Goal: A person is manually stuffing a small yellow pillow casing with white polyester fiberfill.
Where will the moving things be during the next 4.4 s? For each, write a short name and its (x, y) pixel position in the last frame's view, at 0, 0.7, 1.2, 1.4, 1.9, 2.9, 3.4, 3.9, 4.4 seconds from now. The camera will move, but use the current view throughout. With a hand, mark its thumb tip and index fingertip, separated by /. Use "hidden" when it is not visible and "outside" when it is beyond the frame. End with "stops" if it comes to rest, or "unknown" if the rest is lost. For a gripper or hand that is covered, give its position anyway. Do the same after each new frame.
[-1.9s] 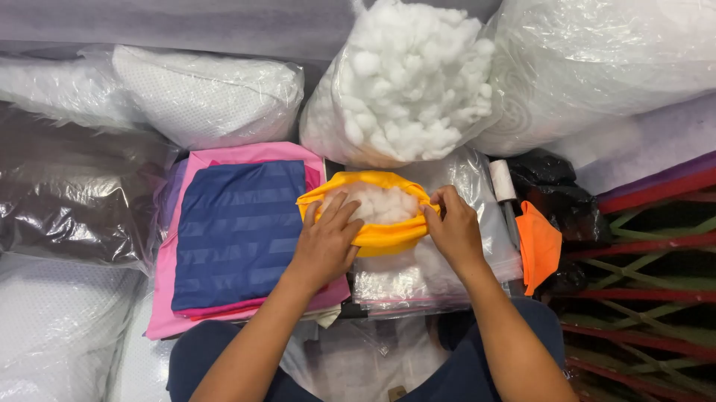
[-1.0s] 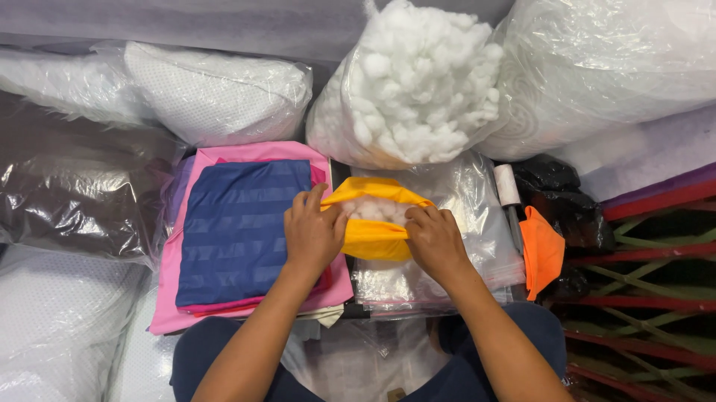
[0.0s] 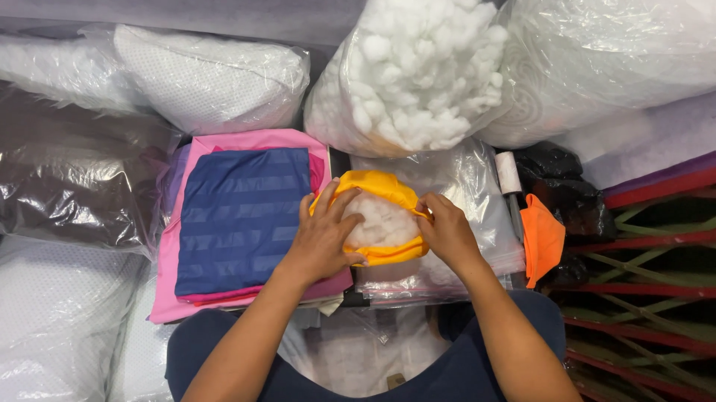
yellow pillow casing: (374, 217) (377, 210) (378, 209) (378, 210) (380, 208) (377, 209) (389, 202) (376, 207) (380, 205)
left hand: (365, 261)/(359, 222) (343, 211)/(343, 190) (355, 220)/(351, 183) (347, 221)/(344, 182) (339, 199)/(324, 172) (350, 209)/(338, 178) (361, 227)/(354, 220) (371, 247)/(370, 239) (359, 209)/(352, 197)
right hand: (419, 219)/(420, 214) (417, 220)/(423, 182) (410, 211)/(407, 194) (378, 239)/(381, 213) (377, 236)/(372, 214) (418, 213)/(423, 196) (444, 196)/(447, 195) (429, 197)/(438, 196) (426, 208)/(424, 203)

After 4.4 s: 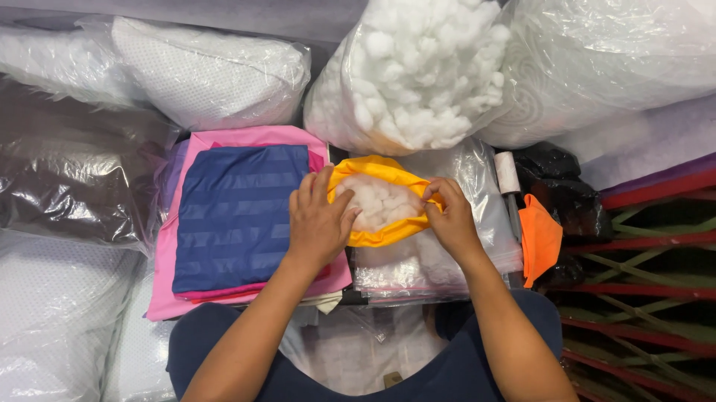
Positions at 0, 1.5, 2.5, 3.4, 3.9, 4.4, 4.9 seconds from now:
white fiberfill tuft: hidden (459, 135) (461, 133) (433, 170) (381, 208) (375, 216) hidden
left hand: (359, 206)/(352, 194) (359, 207)/(357, 173) (344, 187)/(352, 166) (422, 174)/(442, 143) (371, 220)/(384, 188) (372, 225)/(375, 205) (375, 237)/(369, 238)
right hand: (425, 205)/(424, 200) (430, 182)/(446, 153) (456, 142)/(451, 122) (428, 175)/(433, 151) (393, 198)/(388, 192) (379, 234)/(376, 212) (382, 216)/(381, 214)

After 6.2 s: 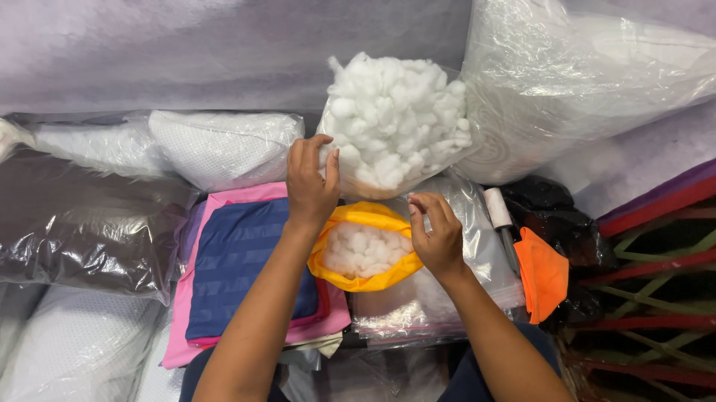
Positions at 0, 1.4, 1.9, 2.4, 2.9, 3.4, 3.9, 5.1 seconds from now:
white fiberfill tuft: (329, 155) (333, 248) (337, 243) (336, 245) (334, 243) (342, 242) (348, 237) hidden
white fiberfill tuft: hidden (412, 168) (406, 193) (354, 252) (356, 242) (358, 241) (362, 227) hidden
left hand: (335, 150)/(331, 141) (339, 250)/(338, 234) (339, 248)/(340, 228) (338, 249)/(338, 230) (340, 245)/(335, 231) (349, 250)/(343, 235) (336, 243)/(337, 234) (333, 246)/(321, 216)
right hand: (412, 204)/(410, 197) (401, 176)/(412, 162) (418, 199)/(432, 180) (353, 251)/(357, 247) (351, 251)/(351, 247) (365, 249)/(361, 237) (375, 233)/(370, 229) (354, 255)/(347, 239)

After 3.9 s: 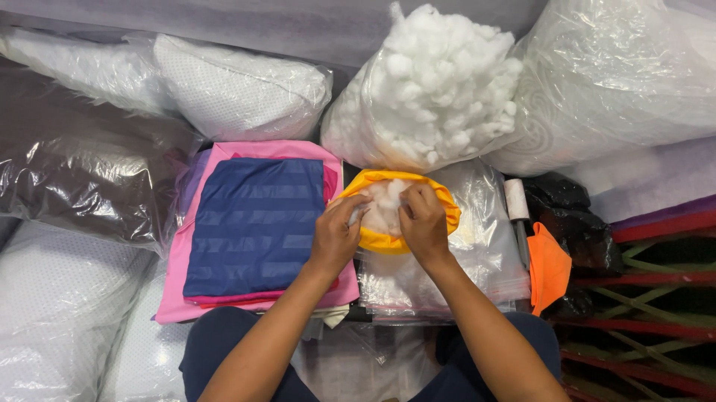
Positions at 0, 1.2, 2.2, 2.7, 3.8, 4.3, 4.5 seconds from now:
yellow pillow casing: (395, 211) (392, 215) (392, 212) (386, 210) (399, 219) stops
white fiberfill tuft: hidden hidden hidden hidden (509, 79) (509, 73) (526, 80)
left hand: (367, 209)/(370, 199) (357, 212)/(349, 178) (392, 245)/(395, 211) (382, 238)/(390, 221) (379, 249)/(379, 238) (370, 239)/(371, 235) (371, 238)/(373, 234)
right hand: (403, 203)/(400, 198) (382, 224)/(377, 205) (450, 208)/(459, 207) (390, 238)/(400, 211) (483, 151)/(501, 126) (497, 69)/(499, 56) (515, 73)/(522, 60)

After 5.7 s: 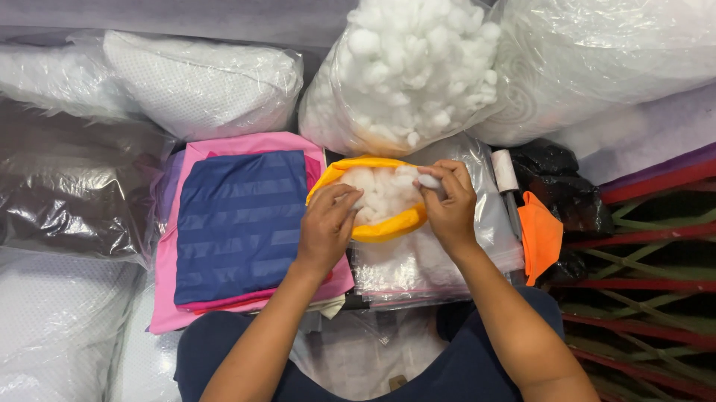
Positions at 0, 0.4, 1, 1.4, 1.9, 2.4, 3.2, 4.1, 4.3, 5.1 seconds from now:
white fiberfill tuft: (416, 180) (390, 190) hidden hidden hidden hidden hidden hidden hidden hidden
white fiberfill tuft: hidden hidden hidden hidden hidden hidden (447, 29) (464, 58) (481, 59) (504, 59)
left hand: (356, 206)/(364, 191) (370, 229)/(375, 206) (367, 223)/(372, 206) (369, 231)/(366, 213) (329, 197)/(306, 173) (311, 198)/(315, 199) (310, 198)/(304, 189) (412, 121)/(426, 47) (408, 82)/(422, 34) (412, 90)/(424, 38)
right hand: (414, 181)/(418, 170) (393, 195)/(398, 181) (386, 226)/(382, 199) (397, 212)/(393, 201) (383, 225)/(361, 209) (365, 234)/(343, 218) (434, 48)/(443, 10) (451, 62)/(460, 44) (463, 65)/(474, 48) (491, 75)/(514, 56)

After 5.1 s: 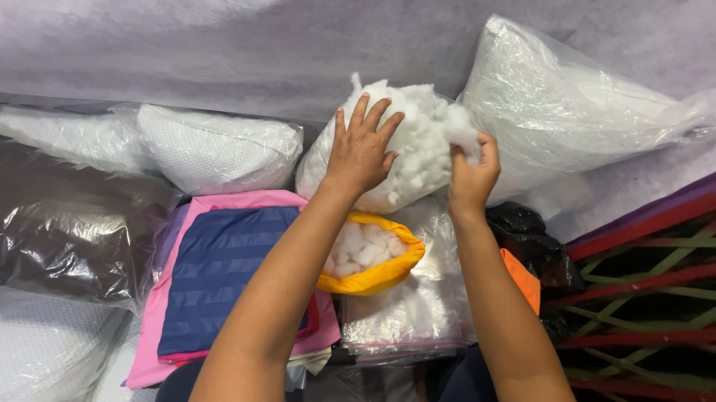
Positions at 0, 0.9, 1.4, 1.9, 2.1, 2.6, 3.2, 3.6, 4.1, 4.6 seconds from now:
yellow pillow casing: (366, 252) (366, 252) (350, 245) (353, 244) (354, 245) (352, 246) (358, 248) (356, 247) (356, 250) (351, 254)
white fiberfill tuft: (462, 133) (356, 239) (354, 239) (355, 239) (351, 242) hidden hidden hidden hidden hidden
left hand: (391, 154)/(400, 116) (325, 242)/(332, 229) (341, 261)/(346, 230) (335, 267)/(348, 241) (338, 266)/(345, 263) (350, 281)/(343, 258) (309, 259)/(313, 252) (308, 253)/(305, 249) (359, 280)/(356, 246) (373, 274)/(366, 262)
right hand: (453, 144)/(468, 132) (392, 229)/(394, 222) (372, 233)/(379, 220) (375, 250)/(373, 238) (365, 256)/(363, 251) (378, 262)/(371, 259) (339, 279)/(326, 262) (365, 269)/(361, 260) (394, 253)/(410, 241) (387, 257)/(397, 254)

